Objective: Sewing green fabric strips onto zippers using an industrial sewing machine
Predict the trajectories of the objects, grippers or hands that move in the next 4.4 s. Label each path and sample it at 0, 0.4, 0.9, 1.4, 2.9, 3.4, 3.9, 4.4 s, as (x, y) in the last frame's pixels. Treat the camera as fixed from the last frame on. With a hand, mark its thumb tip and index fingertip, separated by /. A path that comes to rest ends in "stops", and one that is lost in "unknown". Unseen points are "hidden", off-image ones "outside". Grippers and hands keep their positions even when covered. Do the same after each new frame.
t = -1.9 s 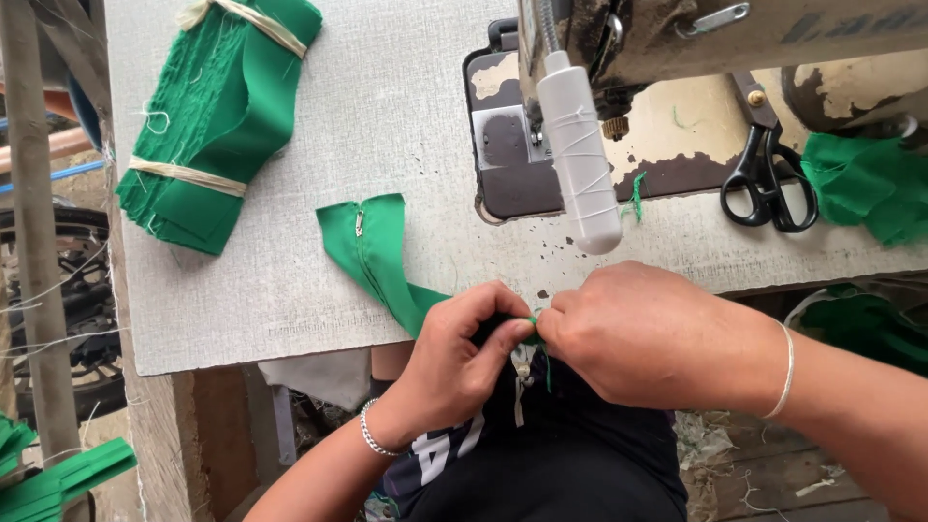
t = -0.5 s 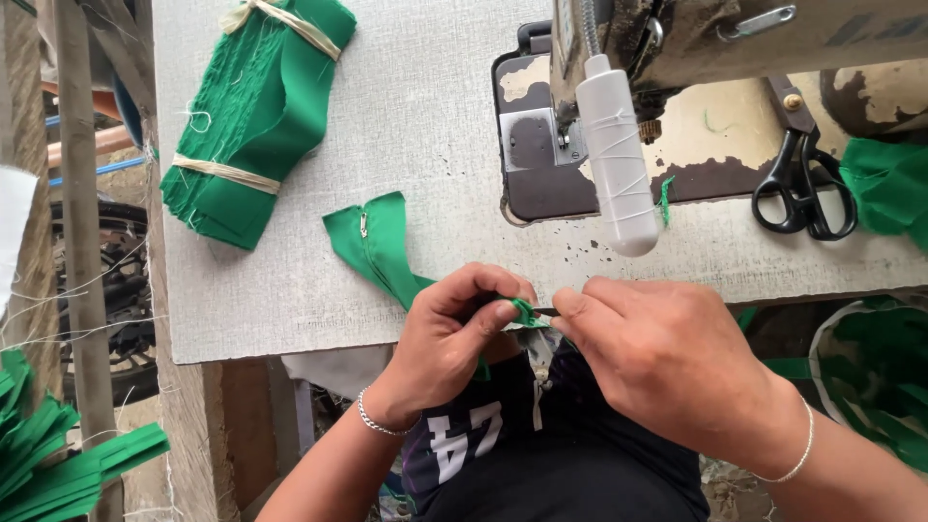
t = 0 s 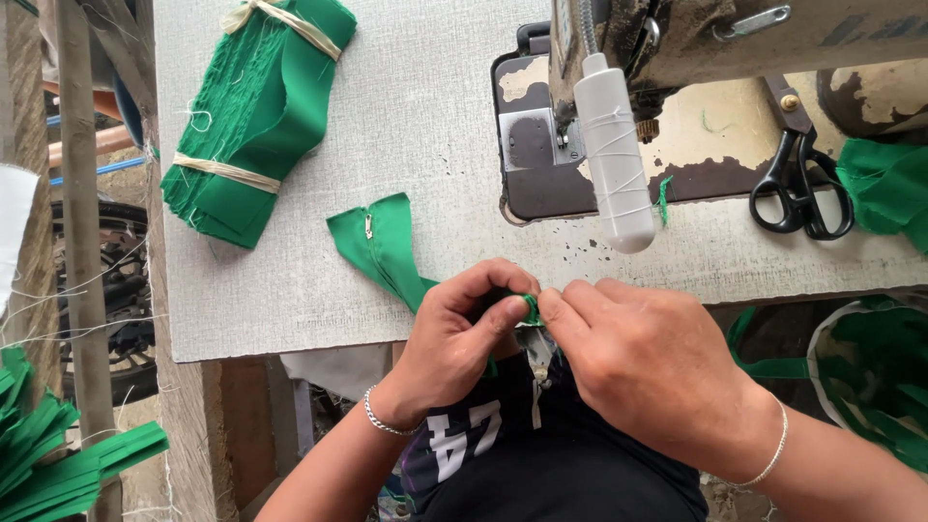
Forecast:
green fabric strip with a safety pin: (407, 284) (401, 287) (408, 287) (407, 288) (385, 305) (387, 308) (414, 304) (337, 320)
blue-handled thread snips: (553, 311) (553, 312) (548, 312) (549, 313) hidden (540, 309) (527, 304) (517, 300)
left hand: (522, 301)/(527, 300) (516, 295)/(522, 298) (522, 301)/(528, 303) (521, 303)/(525, 309) (498, 288)/(502, 302) (505, 297)/(511, 302) (540, 292)/(546, 283) (475, 309)/(483, 311)
right hand: (569, 316)/(555, 312) (561, 321)/(585, 331) (575, 319)/(579, 331) (567, 318)/(584, 332) (600, 249)/(640, 229) (545, 321)/(545, 306) (596, 281)/(578, 250) (545, 325)/(515, 294)

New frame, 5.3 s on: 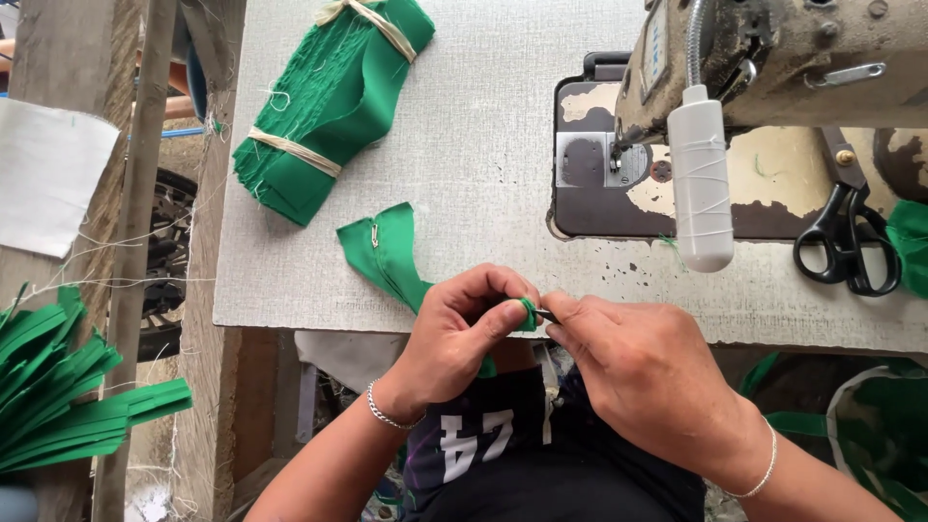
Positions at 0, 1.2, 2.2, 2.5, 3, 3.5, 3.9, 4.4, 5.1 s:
green fabric strip with a safety pin: (409, 287) (419, 285) (425, 285) (428, 287) (423, 288) (429, 288) (430, 284) (449, 287) (429, 272)
blue-handled thread snips: (551, 316) (561, 314) (565, 322) (566, 319) (569, 314) (584, 312) (597, 310) (609, 320) (627, 318)
left hand: (521, 305)/(529, 309) (529, 305)/(537, 303) (532, 311)/(541, 307) (538, 314)/(544, 311) (531, 303)/(538, 302) (537, 304)/(545, 302) (531, 304)/(541, 300) (540, 315)/(549, 307) (531, 315)/(527, 314)
right hand: (559, 324)/(544, 298) (568, 325)/(568, 319) (591, 335)/(580, 335) (589, 340)/(575, 335) (582, 329)/(586, 338) (578, 331)/(570, 329) (567, 335)/(581, 310) (556, 325)/(557, 321) (588, 350)/(595, 295)

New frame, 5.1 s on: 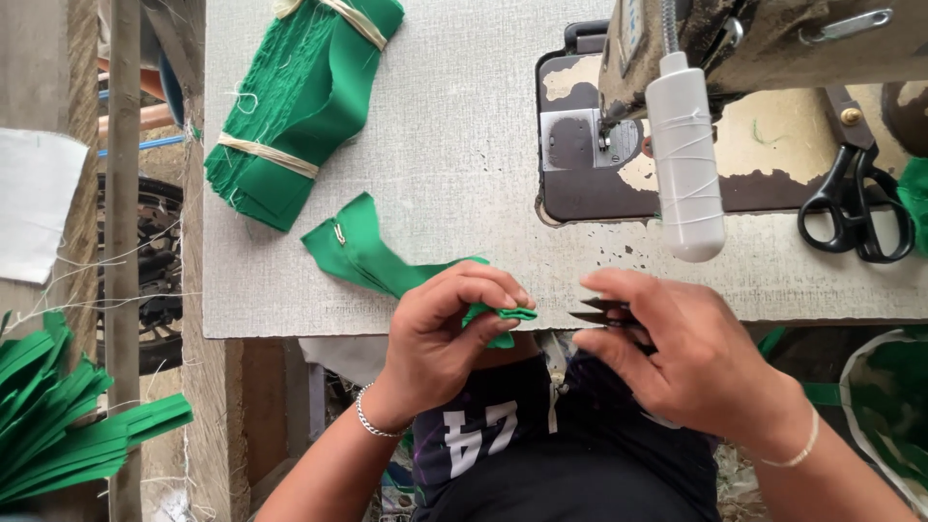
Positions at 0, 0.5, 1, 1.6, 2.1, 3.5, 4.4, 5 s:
green fabric strip with a safety pin: (403, 278) (409, 283) (410, 283) (415, 290) (419, 304) (444, 174) (426, 190) (479, 115)
blue-handled thread snips: (612, 313) hidden hidden (593, 327) (601, 331) (780, 175) stops
left hand: (513, 315)/(509, 314) (524, 326)/(524, 317) (523, 325)/(525, 321) (533, 331)/(531, 330) (537, 319)/(534, 322) (591, 252)/(595, 259) (570, 264)/(559, 238) (586, 213)/(582, 197)
right hand: (577, 346)/(581, 288) (585, 321)/(561, 319) (585, 319)/(565, 318) (576, 351)/(585, 324) (548, 334)/(557, 345) (593, 261)/(594, 254) (615, 269)/(605, 280) (601, 188)/(603, 209)

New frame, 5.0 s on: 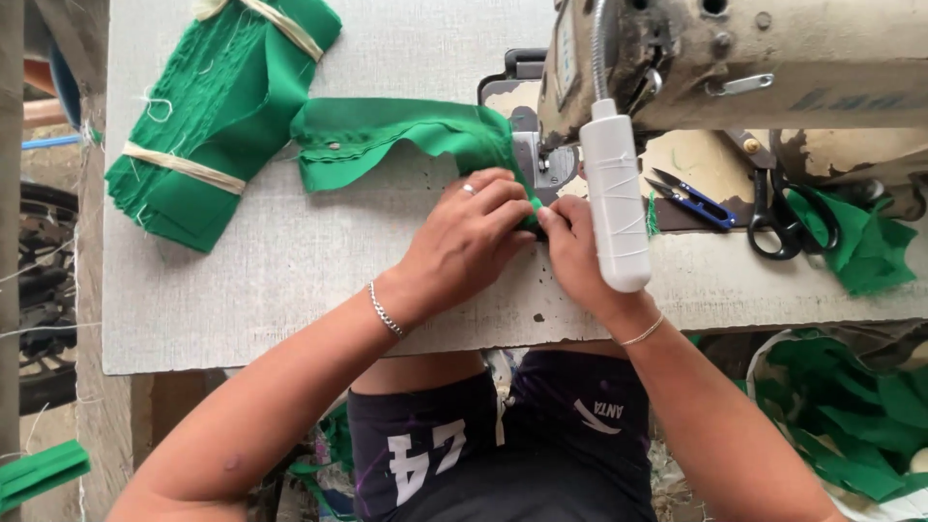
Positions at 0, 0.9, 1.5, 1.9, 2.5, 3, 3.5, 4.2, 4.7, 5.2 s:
green fabric strip with a safety pin: (428, 130) (503, 65) (536, 148) (532, 125) (534, 123) (533, 123) (532, 119) (530, 120) (550, 175) (555, 175)
left hand: (533, 230)/(529, 215) (538, 194)/(526, 196) (545, 173)/(523, 177) (544, 170)/(525, 182) (549, 170)/(531, 178) (545, 162)/(526, 182) (543, 169)/(525, 180) (539, 164)/(529, 176) (540, 175)/(539, 174) (545, 172)/(546, 175)
right hand: (546, 206)/(548, 226) (548, 244)/(564, 183) (544, 219)/(556, 166) (544, 216)/(554, 169) (566, 159)/(572, 138) (571, 181)/(564, 170) (554, 201)/(543, 177) (673, 176)/(636, 186) (636, 194)/(639, 202) (575, 188)/(595, 200)

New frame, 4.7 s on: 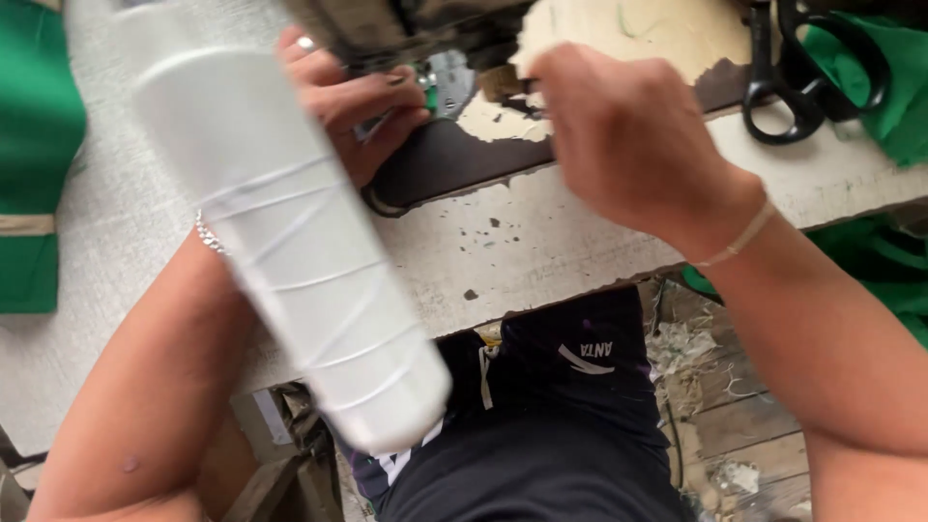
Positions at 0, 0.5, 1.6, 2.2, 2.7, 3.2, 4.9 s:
green fabric strip with a safety pin: (431, 96) (431, 96) (428, 91) (431, 97) (428, 93) (396, 64) (394, 66)
left hand: (418, 99)/(413, 100) (416, 96)/(417, 101) (424, 100)/(423, 109) (414, 94)/(416, 107) (407, 90)/(392, 114) (415, 128)/(398, 135) (388, 123)/(385, 94)
right hand: (556, 94)/(562, 106) (473, 104)/(502, 117) (460, 98)/(507, 111) (465, 111)/(482, 115) (569, 82)/(590, 99) (475, 129)/(448, 93) unknown

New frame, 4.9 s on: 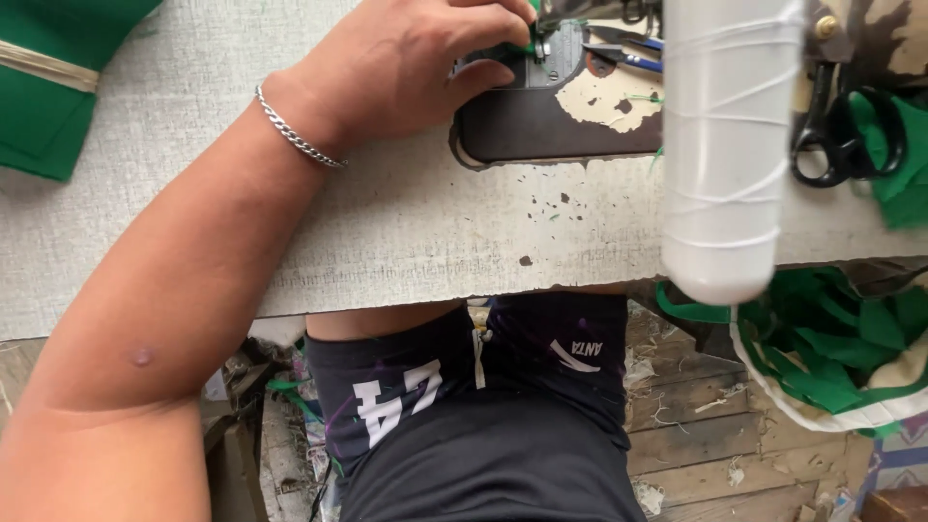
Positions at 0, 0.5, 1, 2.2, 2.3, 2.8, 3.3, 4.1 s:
green fabric strip with a safety pin: (532, 22) (535, 34) outside outside outside outside outside outside
blue-handled thread snips: (631, 48) (631, 48) (631, 48) hidden hidden (621, 68) (614, 66) (602, 62)
left hand: (502, 76)/(515, 46) (498, 83)/(507, 56) (521, 97)/(511, 89) (550, 34)/(532, 54) (548, 43)/(537, 60) (503, 37)/(504, 78) (521, 35)/(498, 80) (528, 100)/(538, 86)

